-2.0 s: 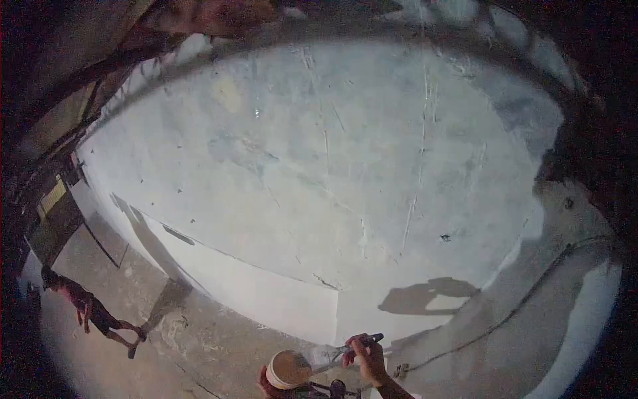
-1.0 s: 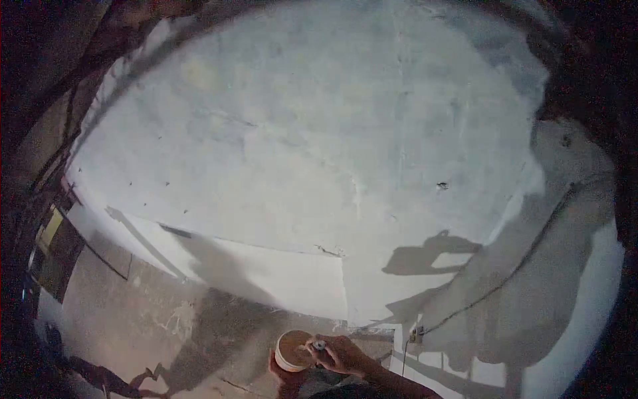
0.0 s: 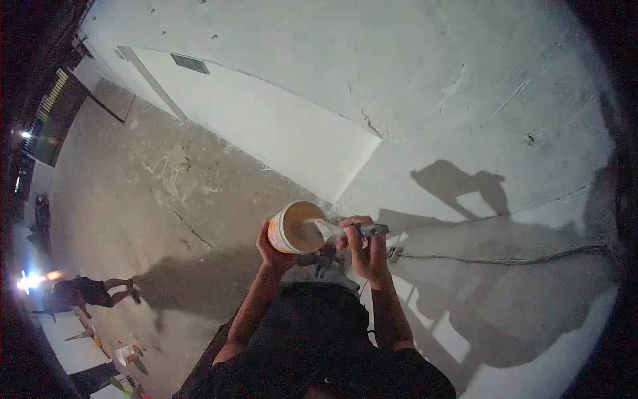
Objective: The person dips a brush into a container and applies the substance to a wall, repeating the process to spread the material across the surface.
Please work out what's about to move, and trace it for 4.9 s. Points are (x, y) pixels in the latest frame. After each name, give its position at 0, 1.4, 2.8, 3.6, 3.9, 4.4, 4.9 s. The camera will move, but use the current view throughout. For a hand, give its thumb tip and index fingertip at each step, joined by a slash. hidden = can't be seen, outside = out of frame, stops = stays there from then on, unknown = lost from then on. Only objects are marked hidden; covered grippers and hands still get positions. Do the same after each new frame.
small white paint tub: (297, 228) (295, 229) (286, 219) stops
left hand: (264, 220)/(292, 211) (260, 225)/(286, 213) (263, 226)/(279, 209) (256, 222)/(278, 208) (255, 223)/(275, 207) (254, 221)/(277, 207) (256, 222)/(281, 206)

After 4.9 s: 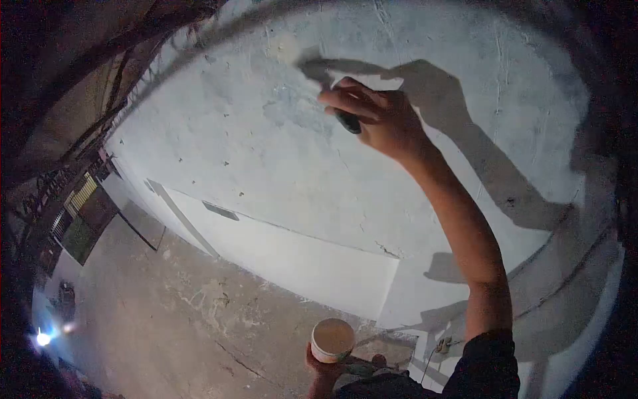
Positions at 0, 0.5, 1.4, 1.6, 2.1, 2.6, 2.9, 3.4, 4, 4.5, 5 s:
small white paint tub: (332, 340) (338, 343) (347, 345) stops
paintbrush with dark handle: (328, 90) (278, 83) (313, 16) (307, 8) (332, 11) (341, 5) outside (366, 2) hidden hidden hidden
left hand: (308, 346)/(327, 332) (316, 347)/(335, 334) (321, 347)/(342, 337) stops
right hand: (350, 102)/(331, 93) (303, 104)/(275, 96) (311, 1)/(307, 16) (300, 4)/(299, 21) (315, 4)/(306, 4) outside (327, 2)/outside outside outside/(364, 20) outside/(368, 19) outside/(348, 13)

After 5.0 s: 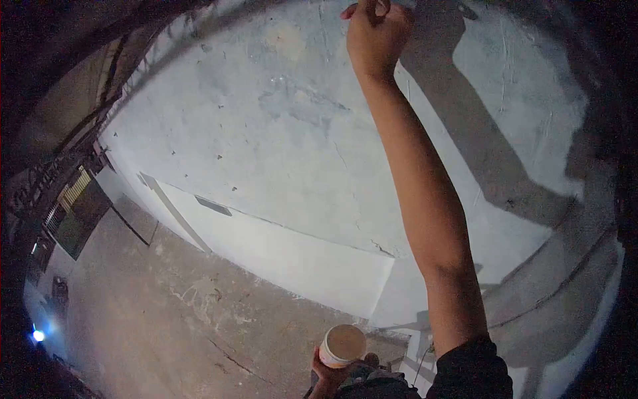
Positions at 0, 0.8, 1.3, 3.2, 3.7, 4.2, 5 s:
small white paint tub: (343, 346) (339, 345) (340, 347) hidden hidden (315, 338) (310, 338)

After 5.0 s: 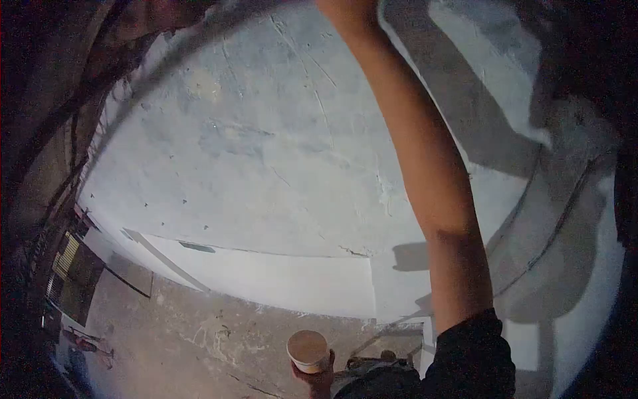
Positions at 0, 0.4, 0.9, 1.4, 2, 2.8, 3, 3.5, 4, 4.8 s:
paintbrush with dark handle: hidden hidden hidden hidden hidden hidden hidden (285, 3) (266, 14) outside
left hand: (297, 367)/(302, 353) (326, 355)/(300, 346) (296, 359)/(297, 345) (289, 360)/(300, 343) (295, 360)/(301, 347) (311, 361)/(300, 347) (291, 362)/(300, 345) (316, 356)/(304, 344) (294, 362)/(305, 345) (296, 362)/(303, 347)
right hand: outside outside outside outside outside outside outside outside outside/(295, 2) outside

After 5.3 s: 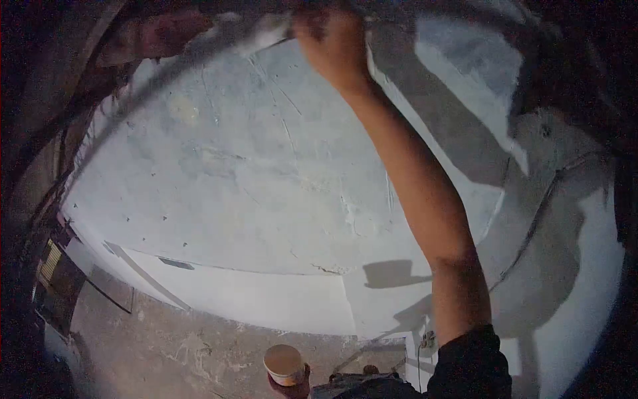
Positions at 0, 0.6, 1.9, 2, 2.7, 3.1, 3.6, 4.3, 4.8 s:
small white paint tub: (284, 365) (288, 367) (288, 367) (285, 368) (283, 369) (285, 369) (288, 368) (292, 367) (299, 367)
paintbrush with dark handle: (279, 30) outside (406, 38) (349, 73) (328, 133) (479, 172) (522, 112) (532, 94) (525, 103)
left hand: (268, 370)/(277, 357) (271, 370)/(281, 356) (271, 372)/(281, 357) (270, 373)/(279, 357) (279, 373)/(276, 361) (292, 373)/(281, 363) (278, 374)/(281, 361) (290, 372)/(284, 364) (303, 380)/(290, 370)
right hand: (301, 19)/(310, 23) outside (404, 38)/(400, 25) (368, 72)/(356, 62) (343, 140)/(319, 127) (482, 187)/(477, 175) (507, 118)/(514, 100) (531, 113)/(529, 98) (522, 111)/(515, 100)

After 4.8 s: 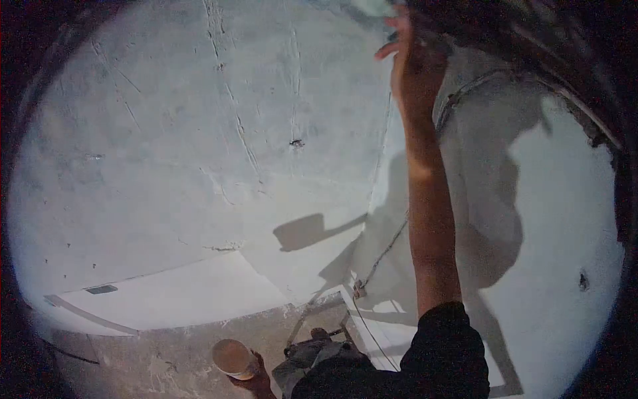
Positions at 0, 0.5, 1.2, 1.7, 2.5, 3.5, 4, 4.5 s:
paintbrush with dark handle: (396, 20) (290, 43) (249, 14) (201, 105) (247, 285) (284, 293) (270, 306) (256, 309)
left hand: (244, 371)/(229, 364) (233, 367)/(227, 360) (229, 368)/(228, 354) (256, 360)/(222, 368) (242, 366)/(227, 358) (224, 374)/(229, 354) (218, 373)/(227, 353) (219, 372)/(225, 353)
right hand: (391, 27)/(382, 19) (302, 66)/(290, 49) (257, 28)/(249, 28) (223, 107)/(202, 98) (259, 283)/(253, 282) (292, 294)/(291, 292) (284, 300)/(281, 302) (271, 294)/(269, 299)

